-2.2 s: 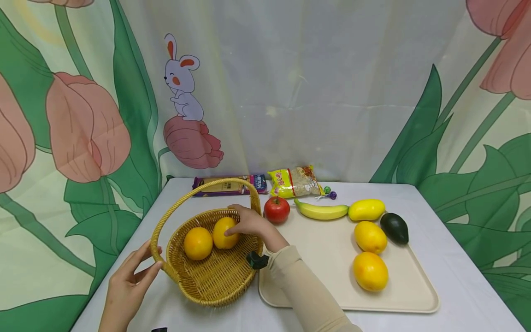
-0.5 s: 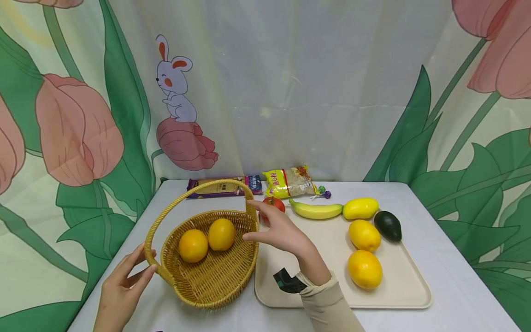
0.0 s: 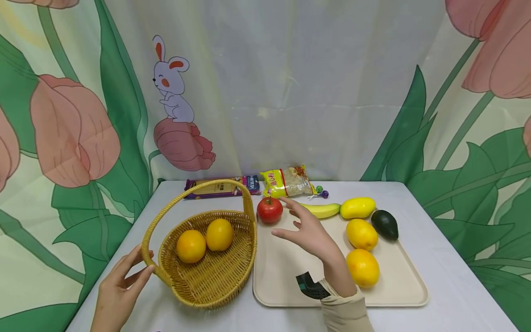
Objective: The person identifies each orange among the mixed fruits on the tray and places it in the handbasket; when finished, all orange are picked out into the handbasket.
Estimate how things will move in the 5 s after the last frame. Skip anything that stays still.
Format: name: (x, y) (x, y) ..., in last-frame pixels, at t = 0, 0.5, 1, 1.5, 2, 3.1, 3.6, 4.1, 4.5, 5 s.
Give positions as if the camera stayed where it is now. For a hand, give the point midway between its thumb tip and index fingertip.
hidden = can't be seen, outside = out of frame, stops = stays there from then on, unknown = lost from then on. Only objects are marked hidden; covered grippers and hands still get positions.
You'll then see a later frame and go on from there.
large round orange: (363, 267) (363, 267) (363, 267) (363, 267) (363, 267) (363, 267) (356, 269) (355, 269) (356, 267) (344, 242)
right hand: (278, 214) (297, 210) (332, 203) (355, 207) (384, 225) (375, 261) (363, 264) (358, 263) (359, 260) (349, 237)

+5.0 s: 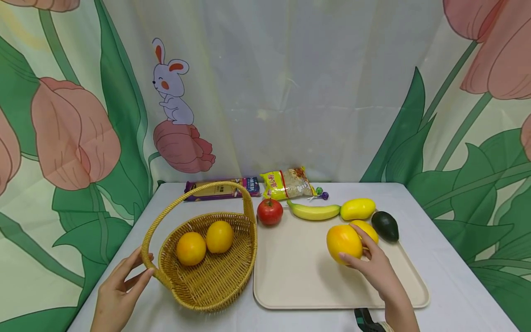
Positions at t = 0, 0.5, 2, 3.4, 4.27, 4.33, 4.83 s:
large round orange: (344, 244) (328, 234) (298, 225) (257, 222) (238, 226) (237, 226) (231, 225)
right hand: (349, 239) (333, 229) (301, 220) (260, 216) (240, 220) (239, 220) (232, 219)

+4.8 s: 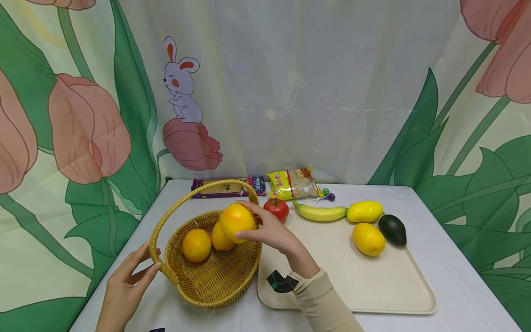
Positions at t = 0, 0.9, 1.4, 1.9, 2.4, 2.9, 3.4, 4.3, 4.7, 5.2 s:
large round orange: (237, 223) (214, 239) (209, 254) (204, 263) (206, 273) (205, 281) stops
right hand: (238, 217) (214, 235) (207, 250) (201, 259) (201, 269) (199, 278) (201, 270) (208, 246) (222, 241) (251, 228)

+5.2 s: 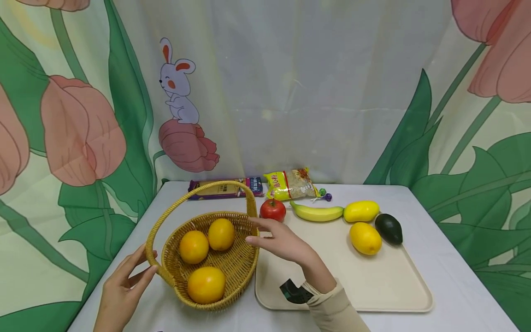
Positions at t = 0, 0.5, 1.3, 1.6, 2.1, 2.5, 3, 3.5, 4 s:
yellowish oval orange: (365, 238) (365, 238) (365, 238) (365, 238) (365, 237) (364, 237) (365, 237) (361, 231) (354, 225)
right hand: (248, 229) (274, 223) (335, 222) (361, 231) (373, 238) (372, 234) (371, 236) (367, 230) (360, 224)

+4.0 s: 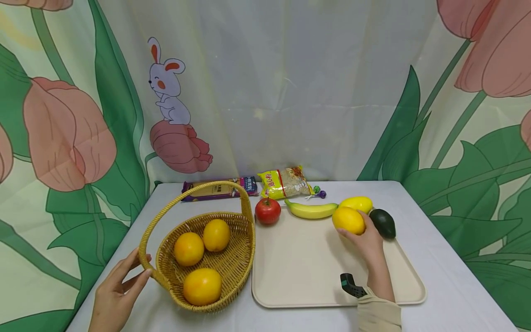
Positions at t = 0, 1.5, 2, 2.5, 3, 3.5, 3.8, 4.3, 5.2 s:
yellowish oval orange: (348, 221) (311, 209) (304, 209) (293, 210) (278, 213) (262, 218) (253, 221) (241, 226) (225, 243)
right hand: (354, 220) (316, 206) (308, 206) (294, 207) (280, 211) (263, 216) (255, 219) (242, 223) (226, 241)

